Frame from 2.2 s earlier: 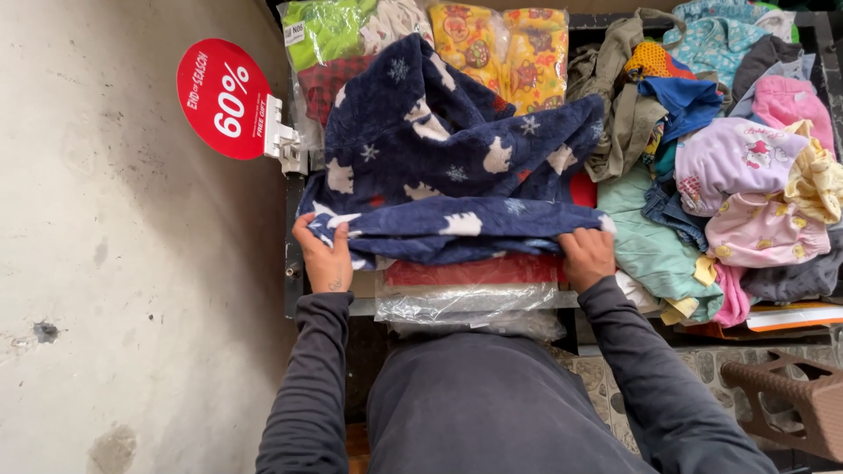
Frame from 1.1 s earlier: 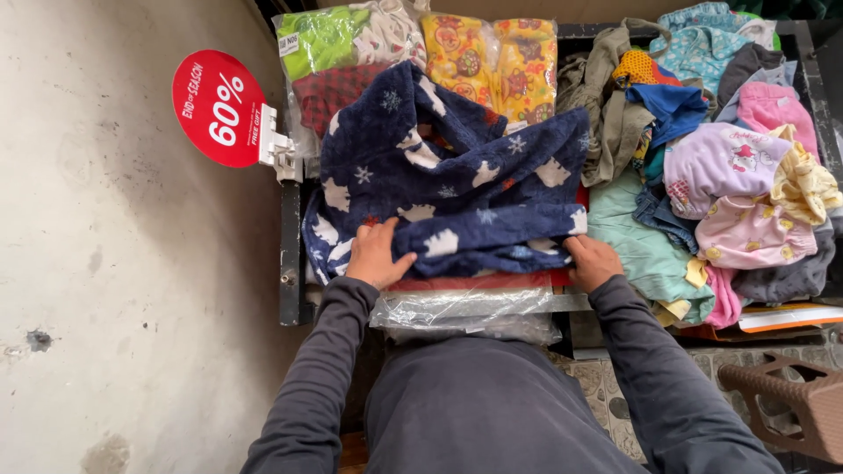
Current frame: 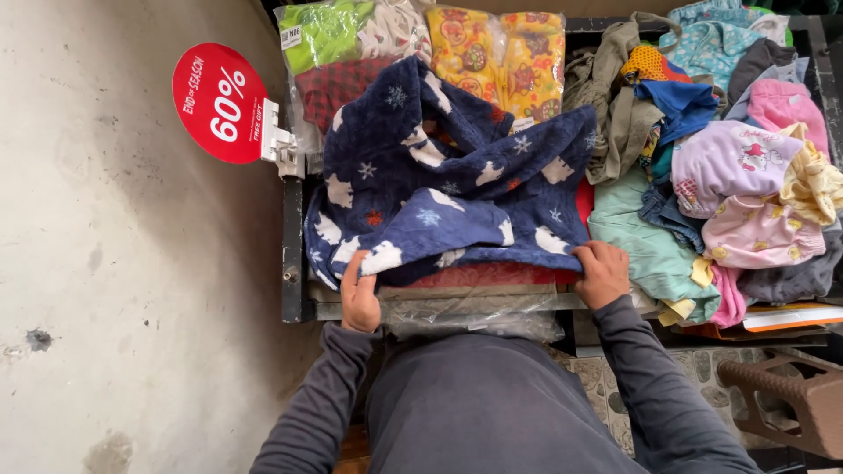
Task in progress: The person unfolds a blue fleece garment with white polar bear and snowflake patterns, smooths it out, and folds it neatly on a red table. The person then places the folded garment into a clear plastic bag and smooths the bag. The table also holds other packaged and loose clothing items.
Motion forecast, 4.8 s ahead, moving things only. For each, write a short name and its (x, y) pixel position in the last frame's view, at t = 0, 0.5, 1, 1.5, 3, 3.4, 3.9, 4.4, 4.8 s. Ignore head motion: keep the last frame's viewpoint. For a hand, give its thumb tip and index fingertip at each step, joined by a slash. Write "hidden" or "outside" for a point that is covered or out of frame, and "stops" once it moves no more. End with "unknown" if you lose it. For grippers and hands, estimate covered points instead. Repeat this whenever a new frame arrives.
left hand: (367, 272)/(372, 257) (409, 296)/(405, 277) (364, 267)/(368, 252) (379, 244)/(362, 207) (409, 269)/(404, 250) (425, 280)/(414, 263) (411, 291)/(412, 283) (396, 287)/(372, 264) (355, 271)/(350, 264)
right hand: (585, 273)/(575, 253) (562, 272)/(554, 256) (596, 274)/(589, 259) (544, 252)/(542, 234) (462, 229)/(474, 223) (564, 167)/(561, 162) (557, 229)/(587, 197) (537, 245)/(553, 237) (542, 264)/(554, 237)

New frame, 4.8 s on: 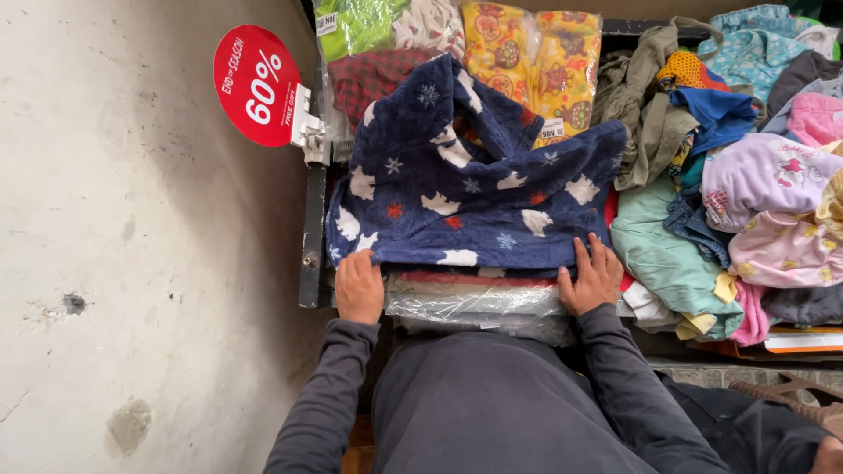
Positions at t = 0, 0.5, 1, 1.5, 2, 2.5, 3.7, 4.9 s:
navy polar bear fleece shirt: (468, 187) (467, 186) (468, 204) (470, 207) (469, 207) (469, 209) stops
left hand: (375, 262)/(370, 254) (381, 261)/(377, 245) (387, 284)/(379, 277) (435, 250)/(427, 248) (435, 246)/(440, 232) (472, 262)/(468, 229) (450, 229)/(439, 230) (362, 264)/(329, 249)
right hand: (562, 268)/(577, 241) (546, 268)/(555, 242) (573, 282)/(577, 269) (536, 243)/(546, 226) (559, 224)/(565, 215) (487, 233)/(492, 228) (525, 257)/(531, 229) (562, 265)/(570, 235)

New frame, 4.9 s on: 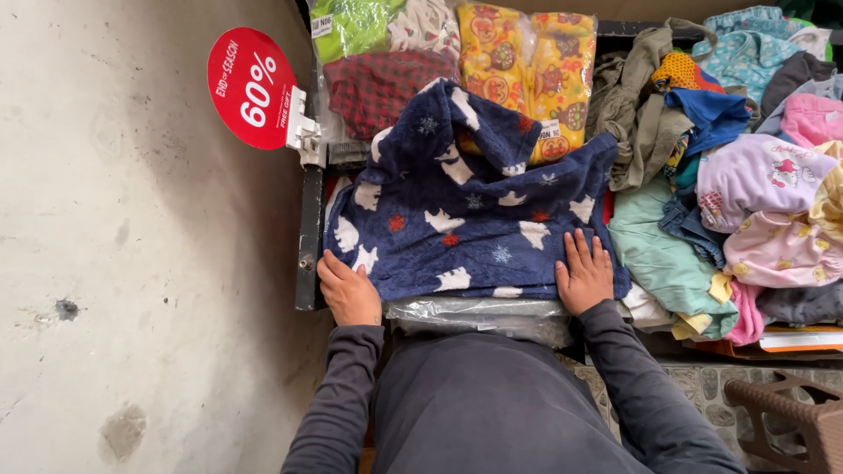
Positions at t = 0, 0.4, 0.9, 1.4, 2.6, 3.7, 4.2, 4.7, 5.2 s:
navy polar bear fleece shirt: (469, 215) (479, 216) (477, 215) (476, 207) (483, 223) (478, 246) stops
left hand: (359, 267)/(326, 252) (375, 257)/(371, 238) (401, 296)/(404, 282) (406, 287)/(411, 261) (375, 156)/(363, 150) (402, 257)/(407, 253) (386, 193)/(383, 218) (385, 178)/(366, 181) (424, 216)/(416, 215)
right hand: (559, 266)/(567, 236) (558, 266)/(568, 235) (517, 290)/(517, 278) (544, 251)/(537, 253) (582, 184)/(586, 179) (550, 216)/(538, 215) (500, 257)/(513, 229) (488, 268)/(496, 236) (533, 257)/(555, 243)

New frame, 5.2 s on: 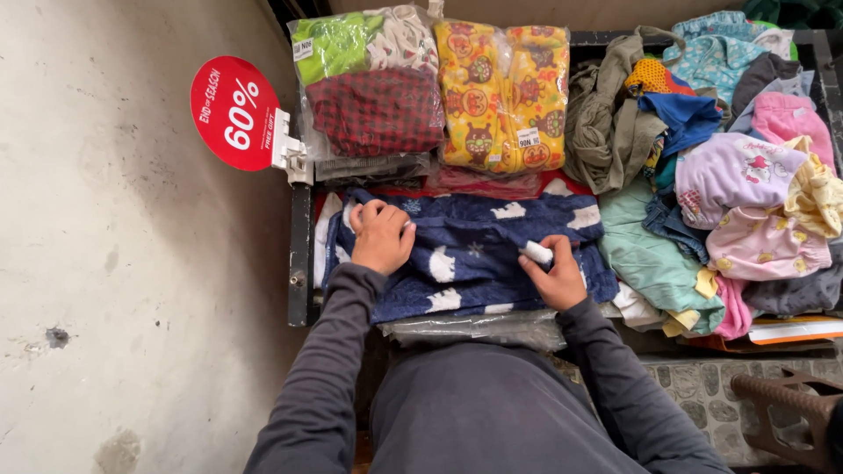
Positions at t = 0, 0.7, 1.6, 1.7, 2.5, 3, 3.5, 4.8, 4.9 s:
left hand: (412, 226)/(404, 226) (447, 242)/(433, 224) (394, 218)/(390, 215) (381, 223)/(381, 225) (417, 234)/(417, 220) (446, 260)/(414, 219) (444, 262)/(415, 222) (462, 249)/(448, 219) (463, 248)/(452, 216)
right hand: (521, 262)/(541, 248) (553, 236)/(568, 225) (570, 237)/(571, 221) (582, 238)/(579, 222) (546, 230)/(566, 211) (487, 239)/(505, 204) (575, 223)/(583, 194) (579, 195)/(614, 175) (579, 196)/(619, 179)

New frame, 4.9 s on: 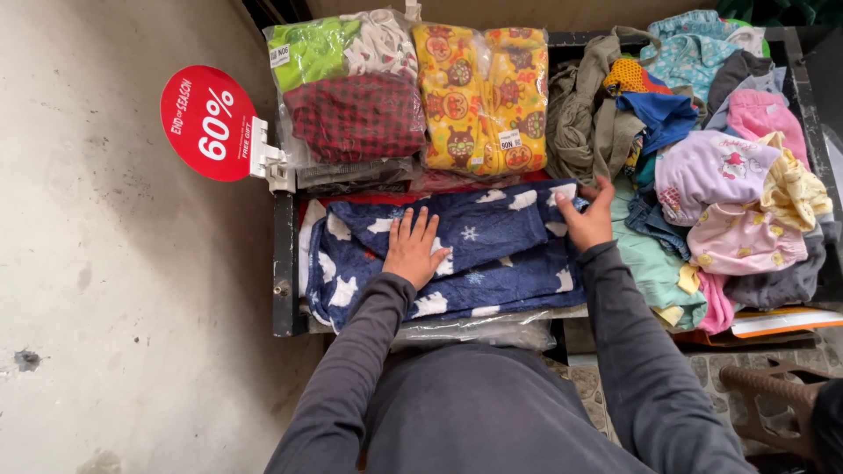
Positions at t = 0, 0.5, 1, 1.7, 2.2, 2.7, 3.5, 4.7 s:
navy polar bear fleece shirt: (449, 255) (444, 255) (461, 253) (460, 255) (494, 255) (534, 248) (544, 244) (459, 248)
left hand: (448, 251)/(435, 219) (416, 258)/(405, 232) (340, 230)/(322, 203) (343, 217)/(330, 205) (412, 218)/(427, 195) (517, 180)/(522, 158) (511, 210)/(500, 183) (409, 210)/(384, 218)
right hand: (561, 195)/(599, 177) (535, 220)/(570, 208) (370, 336)/(370, 327) (348, 325)/(342, 321) (510, 269)/(508, 264) (588, 286)/(595, 273) (562, 284)/(598, 301) (514, 203)/(520, 205)

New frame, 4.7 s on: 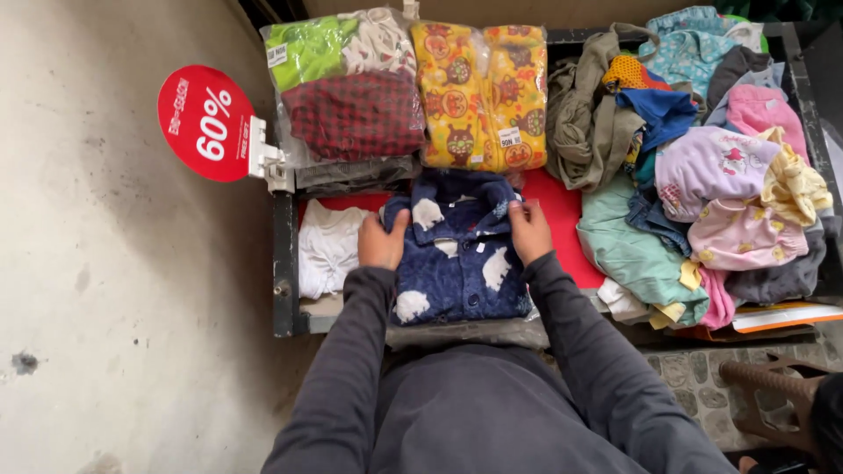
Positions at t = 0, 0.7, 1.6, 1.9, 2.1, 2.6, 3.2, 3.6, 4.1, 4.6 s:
left hand: (407, 211)/(382, 218) (419, 191)/(403, 181) (428, 205)/(420, 187) (414, 185)/(413, 177) (388, 203)/(387, 199) (396, 222)/(382, 227) (394, 247)/(379, 253) (452, 250)/(429, 215) (438, 266)/(416, 235) (441, 284)/(425, 251)
right hand: (511, 202)/(517, 203) (481, 196)/(492, 183) (484, 202)/(492, 182) (503, 182)/(501, 174) (507, 208)/(509, 187) (505, 227)/(525, 226) (514, 239)/(518, 232) (461, 243)/(478, 209) (469, 257)/(475, 224) (490, 273)/(492, 242)

